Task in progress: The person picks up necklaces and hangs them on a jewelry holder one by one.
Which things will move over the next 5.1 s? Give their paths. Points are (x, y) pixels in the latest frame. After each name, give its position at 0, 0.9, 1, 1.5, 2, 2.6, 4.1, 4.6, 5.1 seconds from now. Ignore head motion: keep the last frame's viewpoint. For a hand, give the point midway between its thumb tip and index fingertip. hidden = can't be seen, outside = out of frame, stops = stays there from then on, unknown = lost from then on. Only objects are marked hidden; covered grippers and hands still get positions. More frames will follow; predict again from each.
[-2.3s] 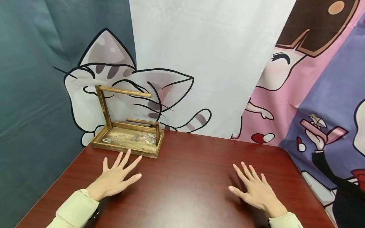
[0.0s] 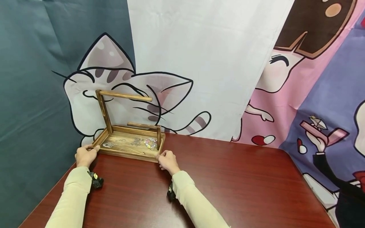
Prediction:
wooden jewelry holder with tray: (129, 139) (158, 154) (164, 155) (187, 167) (196, 171) stops
left hand: (93, 146) (122, 163) (127, 165) (151, 172) (159, 177) (161, 178) (158, 175) (158, 179) (158, 179)
right hand: (156, 158) (190, 170) (196, 171) (221, 183) (232, 188) (236, 194) (222, 190) (219, 191) (223, 192)

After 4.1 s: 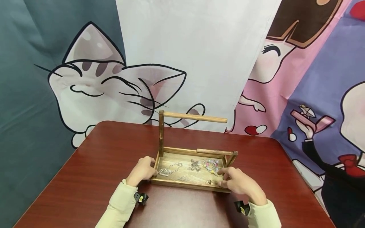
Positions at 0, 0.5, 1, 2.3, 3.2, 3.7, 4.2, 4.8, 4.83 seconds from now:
thin gold necklace with pearl pendant: (210, 182) (210, 182) (210, 182) (209, 177) (208, 173) (206, 170) (201, 163) (189, 149) (189, 148)
right hand: (218, 180) (215, 181) (219, 182) (215, 176) (208, 167) (207, 168) (205, 158) (200, 144) (199, 143)

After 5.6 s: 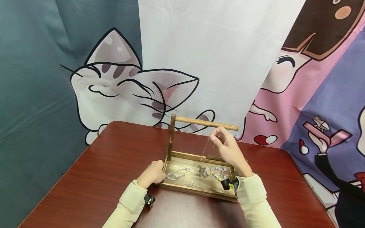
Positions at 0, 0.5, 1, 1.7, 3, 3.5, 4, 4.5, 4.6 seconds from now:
thin gold necklace with pearl pendant: (206, 146) (215, 145) (227, 144) (237, 137) (223, 133) (212, 131) (201, 128) (192, 130) (190, 129)
right hand: (211, 137) (218, 133) (234, 130) (246, 125) (229, 118) (218, 117) (206, 115) (196, 114) (194, 113)

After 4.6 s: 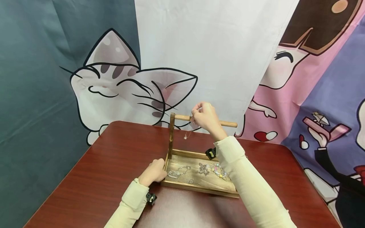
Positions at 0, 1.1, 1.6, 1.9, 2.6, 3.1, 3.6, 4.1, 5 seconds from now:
thin gold necklace with pearl pendant: (189, 127) (181, 129) stops
right hand: (193, 111) (182, 112) (188, 115) (193, 137) (191, 160) (196, 168) (202, 174) stops

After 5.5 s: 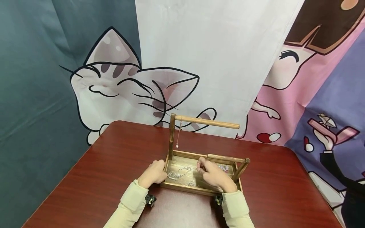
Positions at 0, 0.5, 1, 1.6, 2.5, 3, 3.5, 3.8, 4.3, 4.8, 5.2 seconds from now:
silver chain necklace with ring pendant: (202, 171) (199, 172) (195, 172) (197, 169) (202, 150) (201, 147) (209, 145) (215, 143) (232, 143) (242, 143) (234, 141)
right hand: (199, 171) (196, 167) (194, 162) (197, 149) (206, 123) (207, 119) (214, 119) (222, 119) (242, 118) (252, 117) (244, 116)

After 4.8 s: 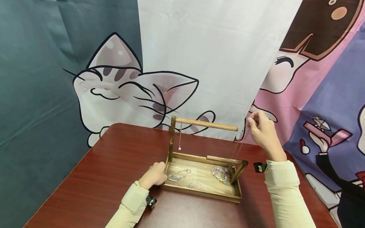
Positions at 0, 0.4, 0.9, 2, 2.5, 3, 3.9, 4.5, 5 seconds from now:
silver chain necklace with ring pendant: (240, 144) (233, 142) (225, 141) (200, 141) (191, 141) (190, 140) (187, 142) stops
right hand: (250, 119) (242, 118) (232, 119) (204, 118) (195, 117) (194, 116) (192, 132) (188, 169) (190, 179)

